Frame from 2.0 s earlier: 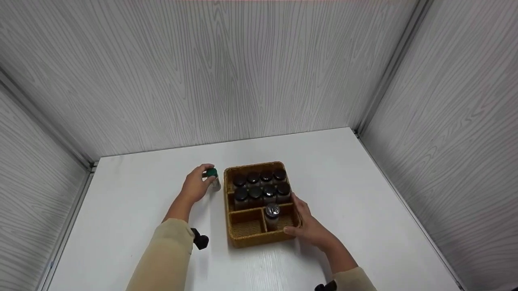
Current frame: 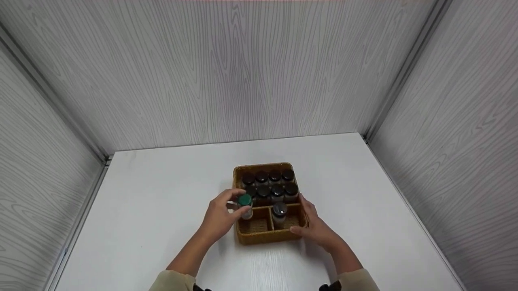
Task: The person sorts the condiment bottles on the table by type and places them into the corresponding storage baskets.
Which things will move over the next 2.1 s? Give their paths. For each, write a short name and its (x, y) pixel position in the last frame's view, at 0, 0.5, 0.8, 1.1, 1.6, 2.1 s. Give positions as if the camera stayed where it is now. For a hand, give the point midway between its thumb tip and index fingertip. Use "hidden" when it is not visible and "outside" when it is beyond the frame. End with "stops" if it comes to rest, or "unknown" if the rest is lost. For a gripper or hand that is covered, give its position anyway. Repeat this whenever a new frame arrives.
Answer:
small bottle with green cap: (245, 205) (253, 216) (257, 218) stops
left hand: (245, 196) (253, 207) stops

